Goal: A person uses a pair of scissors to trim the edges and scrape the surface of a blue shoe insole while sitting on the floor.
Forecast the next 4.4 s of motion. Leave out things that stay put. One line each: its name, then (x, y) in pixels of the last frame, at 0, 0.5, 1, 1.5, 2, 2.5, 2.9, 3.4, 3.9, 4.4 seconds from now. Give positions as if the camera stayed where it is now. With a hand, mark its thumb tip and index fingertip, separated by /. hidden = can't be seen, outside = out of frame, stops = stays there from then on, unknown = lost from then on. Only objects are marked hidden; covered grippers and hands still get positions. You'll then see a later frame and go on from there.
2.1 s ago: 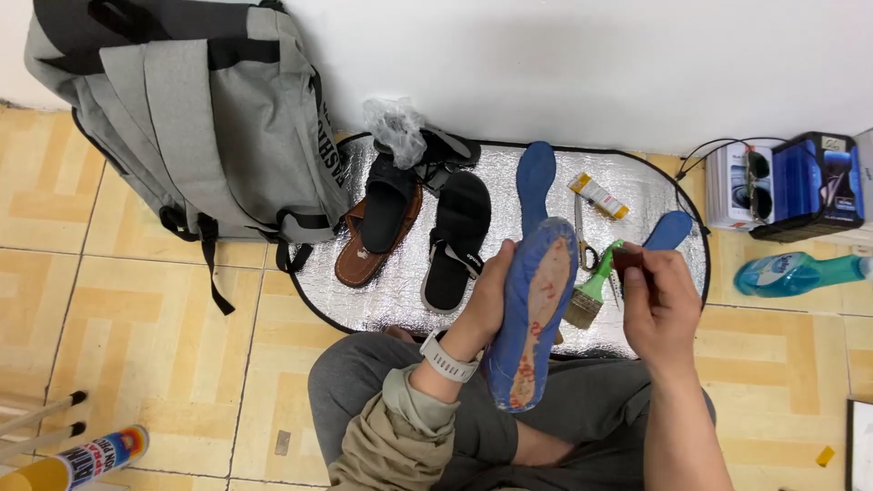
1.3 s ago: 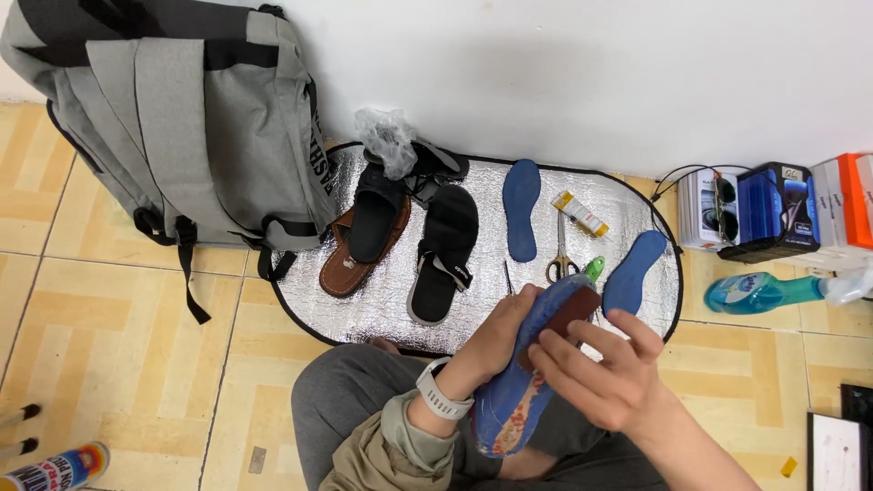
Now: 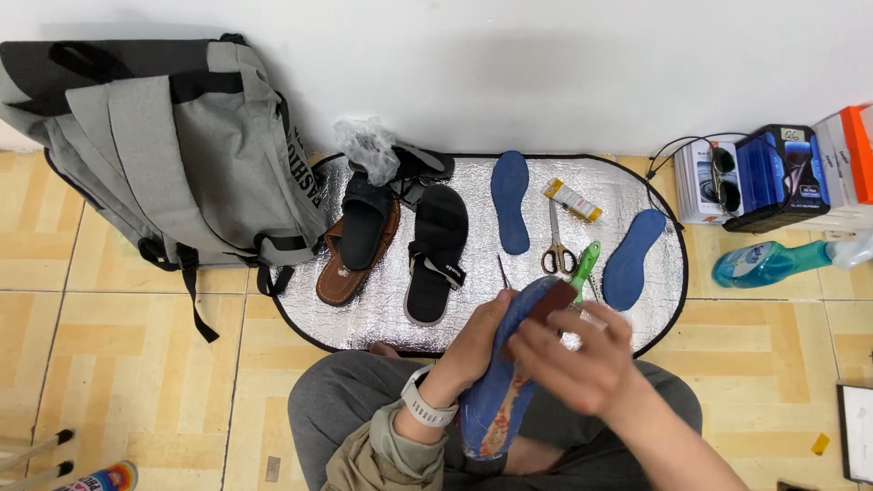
brown sandpaper strip: (543, 314) (578, 276) (581, 264) (551, 302) (551, 307) (555, 316) (601, 294) (539, 320) (563, 289) (539, 352)
right hand: (523, 349)/(513, 346) (552, 294)/(547, 299) (567, 267)/(555, 277) (529, 323)/(524, 328) (527, 321)/(519, 317) (534, 317)/(523, 323) (599, 298)/(584, 283) (524, 336)/(521, 322) (561, 293)/(559, 283) (515, 355)/(505, 354)

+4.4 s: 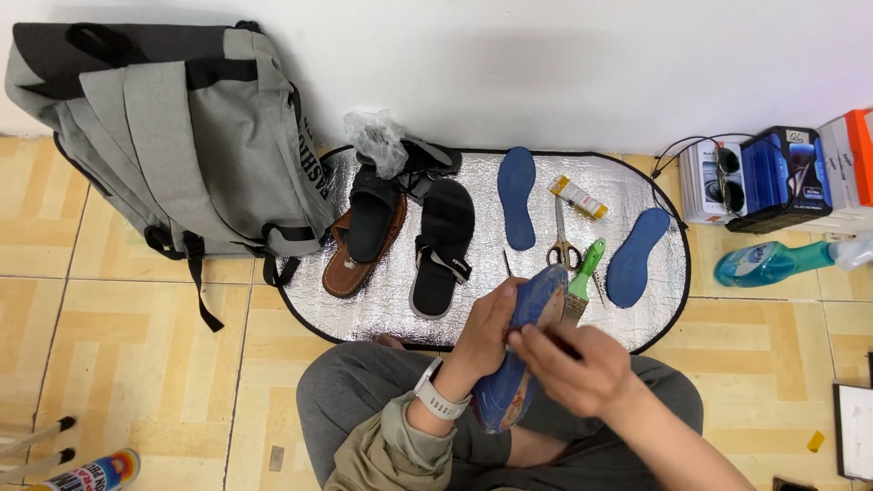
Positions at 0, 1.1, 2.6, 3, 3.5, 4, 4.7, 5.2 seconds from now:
blue shoe with red lining: (518, 352) (529, 352) (489, 356) (480, 368) (487, 373) (502, 374) (513, 372) (514, 370)
brown sandpaper strip: (548, 338) (588, 295) (519, 366) (520, 338) (590, 274) (554, 322) (554, 299) (525, 355)
left hand: (506, 288)/(538, 293) (500, 313)/(538, 299) (472, 282)/(530, 310) (481, 299)/(515, 308) (482, 317)/(532, 337) (503, 318)/(534, 309) (500, 299)/(536, 293) (504, 297)/(542, 299)
right hand: (524, 341)/(515, 339) (568, 303)/(568, 287) (523, 383)/(514, 368) (517, 352)/(513, 338) (581, 284)/(578, 267) (556, 342)/(548, 325) (555, 318)/(549, 295) (519, 375)/(506, 350)

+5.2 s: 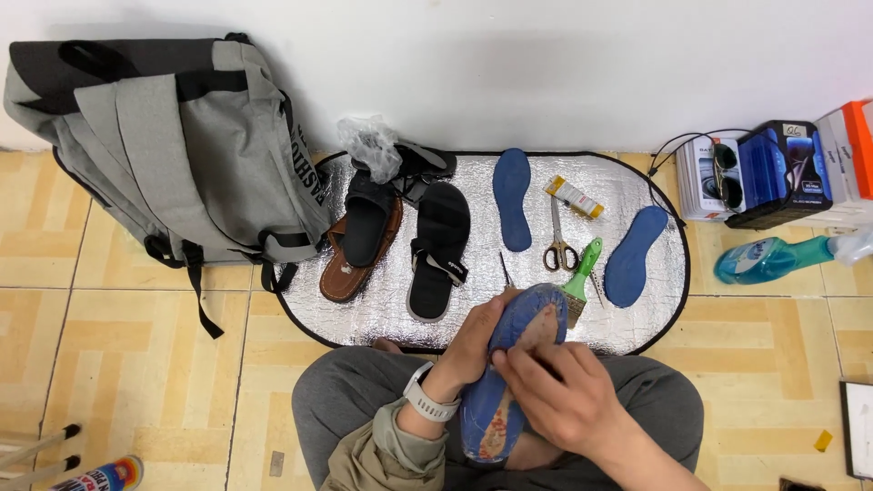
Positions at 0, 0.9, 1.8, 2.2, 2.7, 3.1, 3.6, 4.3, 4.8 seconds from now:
blue shoe with red lining: (509, 374) (506, 368) (534, 402) (540, 378) (529, 342) (533, 369) (530, 381) (516, 377) (524, 392)
brown sandpaper strip: (518, 359) (512, 326) (601, 250) (576, 294) (573, 294) (562, 347) (593, 325) (595, 297) (557, 299)
left hand: (496, 300)/(535, 300) (494, 289)/(517, 310) (526, 326)/(559, 337) (568, 321)/(556, 324) (546, 293)/(531, 278) (513, 289)/(540, 303) (522, 295)/(545, 320) (493, 296)/(522, 300) (519, 296)/(537, 302)
right hand: (513, 379)/(499, 354) (516, 336)/(502, 323) (606, 254)/(595, 247) (582, 298)/(580, 288) (579, 299)/(577, 294) (578, 356)/(576, 350) (605, 334)/(607, 337) (605, 304)/(598, 293) (551, 307)/(549, 300)

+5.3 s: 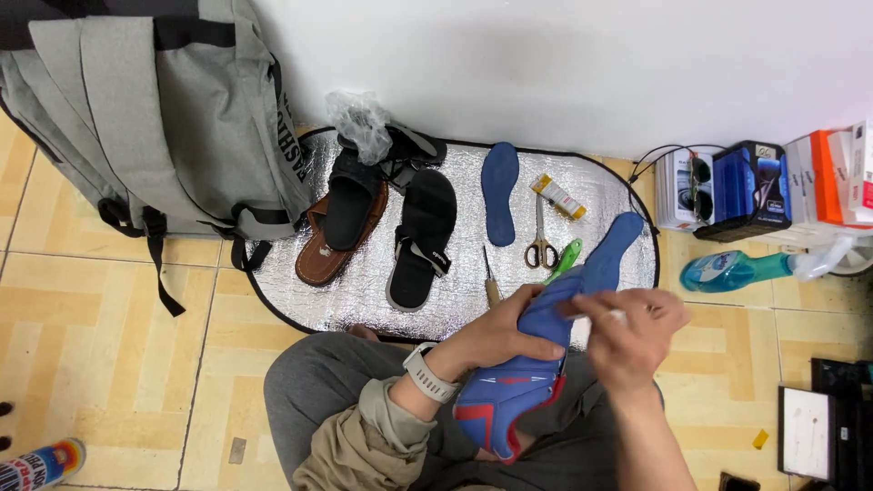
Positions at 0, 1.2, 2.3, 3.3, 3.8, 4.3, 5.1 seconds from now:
blue shoe with red lining: (522, 366) (519, 335) (517, 346) (503, 341) (503, 345) (489, 337) (481, 309)
brown sandpaper strip: (576, 307) (564, 285) (575, 285) (551, 293) (555, 283) (577, 290) (527, 376)
left hand: (559, 354)/(548, 292) (519, 336)/(535, 296) (514, 342)/(534, 303) (464, 291)/(529, 276) (463, 286)/(523, 283) (433, 265)/(531, 290) (432, 314)/(471, 247)
right hand: (598, 295)/(568, 302) (570, 285)/(557, 276) (576, 284)/(570, 277) (577, 282)/(550, 284) (583, 274)/(550, 276) (597, 286)/(575, 287) (542, 366)/(525, 352)

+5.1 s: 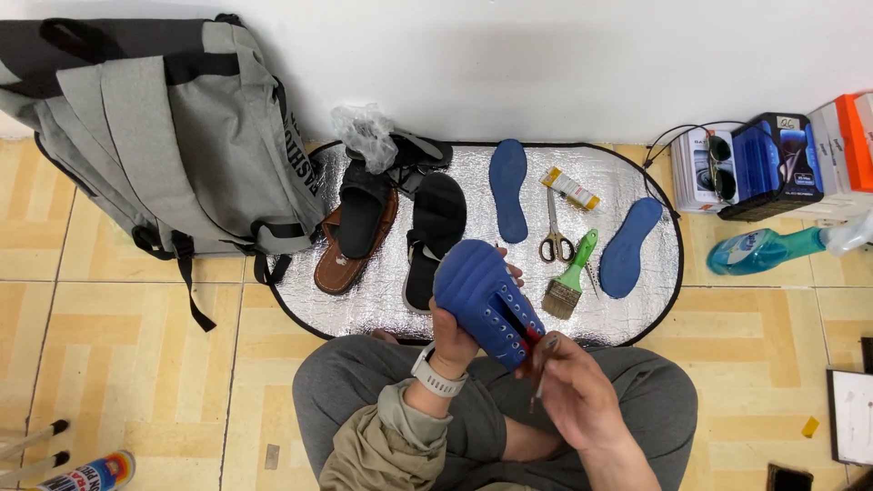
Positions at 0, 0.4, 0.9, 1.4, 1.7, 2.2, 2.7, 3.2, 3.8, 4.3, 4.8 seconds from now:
blue shoe with red lining: (488, 306) (504, 303) (544, 314) (570, 328) (568, 338) (550, 346) (542, 347) (538, 359) (541, 341) (532, 336) (531, 337)
brown sandpaper strip: (542, 371) (553, 392) (612, 392) (601, 315) (590, 315) (611, 282) (582, 277) (560, 293) (611, 261) (576, 270) (545, 271)
left hand: (439, 313)/(476, 245) (452, 312)/(489, 272) (510, 340)/(512, 274) (550, 311)/(567, 273) (573, 338)/(568, 305) (552, 322)/(561, 311) (554, 330)/(566, 303) (548, 333)/(561, 299) (551, 325)/(555, 318) (536, 312)/(551, 274) (530, 315)/(541, 272)
right hand: (556, 361)/(539, 348) (577, 388)/(565, 380) (644, 394)/(627, 379) (604, 299)/(601, 306) (593, 303)/(590, 309) (620, 284)/(612, 274) (600, 268)/(592, 273) (574, 290)/(552, 285) (615, 259)/(611, 253) (585, 272)/(577, 275) (554, 271)/(547, 271)

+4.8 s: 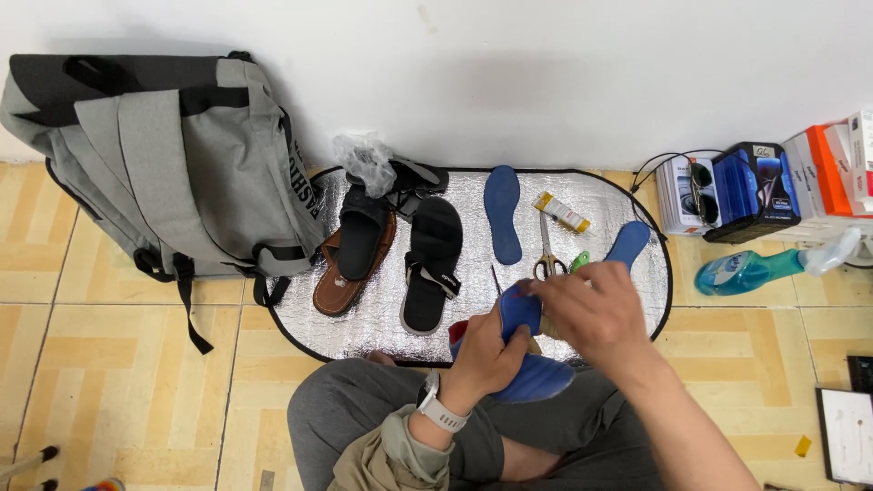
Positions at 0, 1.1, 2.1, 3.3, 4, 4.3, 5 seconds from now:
blue shoe with red lining: (520, 351) (503, 342) (500, 355) (498, 352) (511, 402) (513, 408) (528, 413)
brown sandpaper strip: (532, 286) (585, 313) (572, 328) (541, 299) (538, 317) (538, 329) (535, 335)
left hand: (518, 330)/(529, 288) (530, 333)/(544, 312) (522, 328)/(525, 296) (514, 336)/(524, 303) (526, 362)/(532, 376) (531, 368)/(544, 375) (553, 387)/(563, 392)
right hand: (540, 286)/(534, 286) (593, 322)/(590, 311) (560, 323)/(554, 309) (545, 321)/(539, 298) (559, 318)/(545, 320) (552, 350)/(545, 335) (550, 345)/(542, 336)

